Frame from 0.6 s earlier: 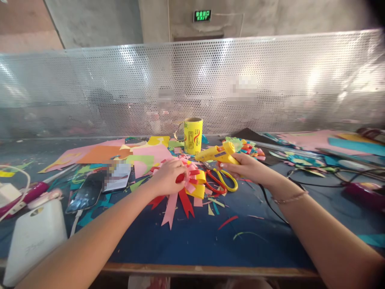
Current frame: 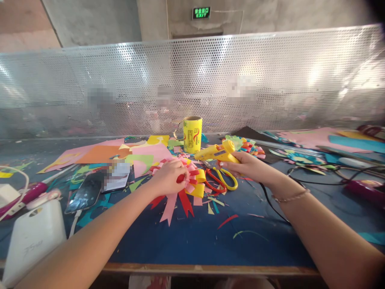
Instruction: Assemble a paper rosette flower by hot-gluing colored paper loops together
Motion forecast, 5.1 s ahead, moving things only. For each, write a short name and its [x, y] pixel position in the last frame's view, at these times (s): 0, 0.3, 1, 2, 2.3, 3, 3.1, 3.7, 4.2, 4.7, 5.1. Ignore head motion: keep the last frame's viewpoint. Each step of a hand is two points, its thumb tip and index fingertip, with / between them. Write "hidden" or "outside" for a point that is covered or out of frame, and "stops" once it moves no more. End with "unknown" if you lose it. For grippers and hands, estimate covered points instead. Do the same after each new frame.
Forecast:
yellow hot glue gun: [219, 153] [218, 152] [219, 152] [218, 153] [213, 158] [209, 161] [210, 161] [209, 159] [208, 160] [210, 160] [218, 149]
left hand: [185, 180]/[186, 182] [186, 179]/[185, 182] [185, 179]/[184, 181] [168, 167]/[167, 162] [173, 165]/[177, 160] [177, 170]/[185, 165] [177, 170]/[184, 167] [177, 169]/[181, 170] [177, 169]/[179, 170] [177, 168]/[183, 170] [179, 168]/[184, 170]
right hand: [219, 164]/[217, 165] [219, 165]/[216, 166] [218, 165]/[215, 165] [215, 163]/[218, 168] [212, 168]/[214, 170] [210, 173]/[209, 175] [210, 172]/[208, 174] [207, 169]/[209, 173] [206, 171]/[210, 175] [208, 170]/[214, 174] [215, 159]/[220, 164]

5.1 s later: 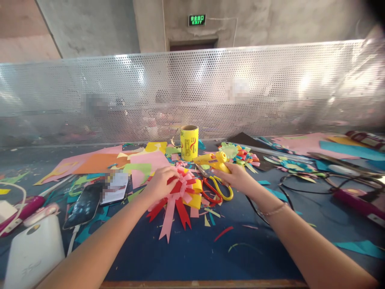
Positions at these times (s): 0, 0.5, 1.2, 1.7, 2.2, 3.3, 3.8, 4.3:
pink and red paper rosette: [175, 187] [176, 186] [176, 186] [172, 186] [173, 186] [169, 178] stops
yellow hot glue gun: [214, 161] [213, 161] [213, 160] [214, 160] [214, 160] [215, 159] [211, 162] [199, 179]
left hand: [176, 178]/[181, 180] [179, 181]/[183, 183] [174, 183]/[180, 185] [162, 172]/[173, 170] [164, 173]/[166, 175] [157, 169]/[156, 169] [176, 182]/[173, 187] [171, 180]/[173, 184]
right hand: [211, 170]/[216, 175] [211, 171]/[216, 175] [210, 171]/[214, 174] [212, 171]/[218, 174] [211, 171]/[216, 174] [212, 169]/[220, 173] [207, 173]/[212, 177] [200, 189]/[201, 189]

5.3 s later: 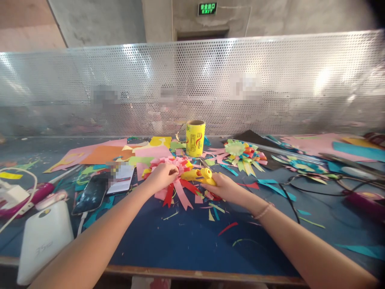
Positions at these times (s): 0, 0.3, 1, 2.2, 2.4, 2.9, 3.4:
yellow hot glue gun: [199, 175] [200, 175] [199, 173] [207, 166] stops
left hand: [175, 175]/[176, 179] [174, 175]/[176, 180] [175, 175]/[176, 180] [179, 177]/[178, 179] [177, 179]/[178, 181] [174, 178]/[175, 181] [165, 175]/[166, 174]
right hand: [200, 184]/[206, 190] [200, 185]/[205, 190] [199, 184]/[206, 190] [205, 175]/[215, 182] stops

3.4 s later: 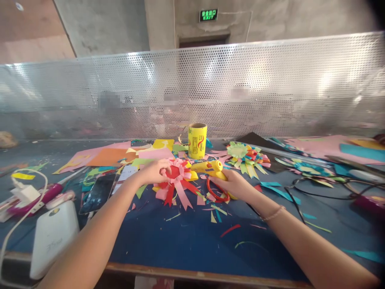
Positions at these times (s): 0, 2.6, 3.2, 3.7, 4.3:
yellow hot glue gun: [211, 168] [188, 194] [186, 196] [189, 193] [213, 171]
left hand: [168, 177]/[169, 176] [169, 179]/[167, 182] [171, 179]/[170, 183] stops
right hand: [208, 177]/[219, 182] [200, 196]/[195, 192] [197, 196]/[195, 193] [198, 198]/[197, 194] [216, 178]/[213, 171]

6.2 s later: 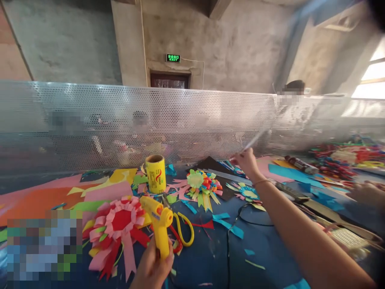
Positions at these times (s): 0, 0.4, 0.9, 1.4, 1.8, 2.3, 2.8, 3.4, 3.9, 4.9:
yellow hot glue gun: hidden [152, 214] [154, 218] [160, 221] [161, 224] [166, 223] [161, 219] [158, 220] [161, 223] [163, 222]
long translucent glue stick: [255, 140] [261, 269] [234, 288] [248, 283] [239, 278] [223, 268] [210, 251] [215, 263] [218, 267] [231, 262]
right hand: [228, 157]/[229, 154] [190, 214]/[196, 218] [173, 232]/[181, 239] [180, 237]/[183, 244] [178, 237]/[182, 239] [178, 236]/[179, 240] [178, 227]/[180, 218] [182, 233]/[178, 237] [181, 232]/[178, 231] [178, 230]/[179, 228]

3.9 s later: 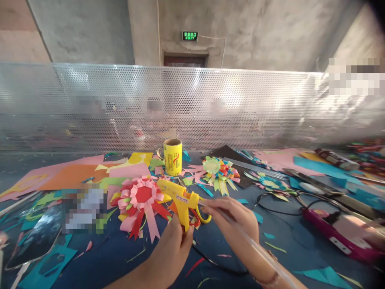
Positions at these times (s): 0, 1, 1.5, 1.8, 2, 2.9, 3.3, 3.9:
pink and red paper rosette: [143, 197] [143, 197] [143, 197] [143, 197] [144, 197] [150, 194] [150, 191] [148, 189]
yellow hot glue gun: [182, 199] [184, 199] [192, 203] [192, 192] [193, 173] [179, 192] [173, 198] [164, 210]
long translucent glue stick: [248, 240] [263, 238] [264, 251] [275, 260] [271, 247] [228, 227] [230, 238] [226, 272]
left hand: [190, 227]/[188, 224] [190, 223]/[191, 220] [197, 229]/[200, 214] [191, 238]/[193, 217] unknown
right hand: [206, 207]/[204, 205] [203, 205]/[204, 204] [188, 220]/[183, 204] [178, 200]/[177, 196] [178, 181]/[179, 180] [168, 197]/[172, 194] [164, 207]/[167, 199] [162, 217]/[165, 213]

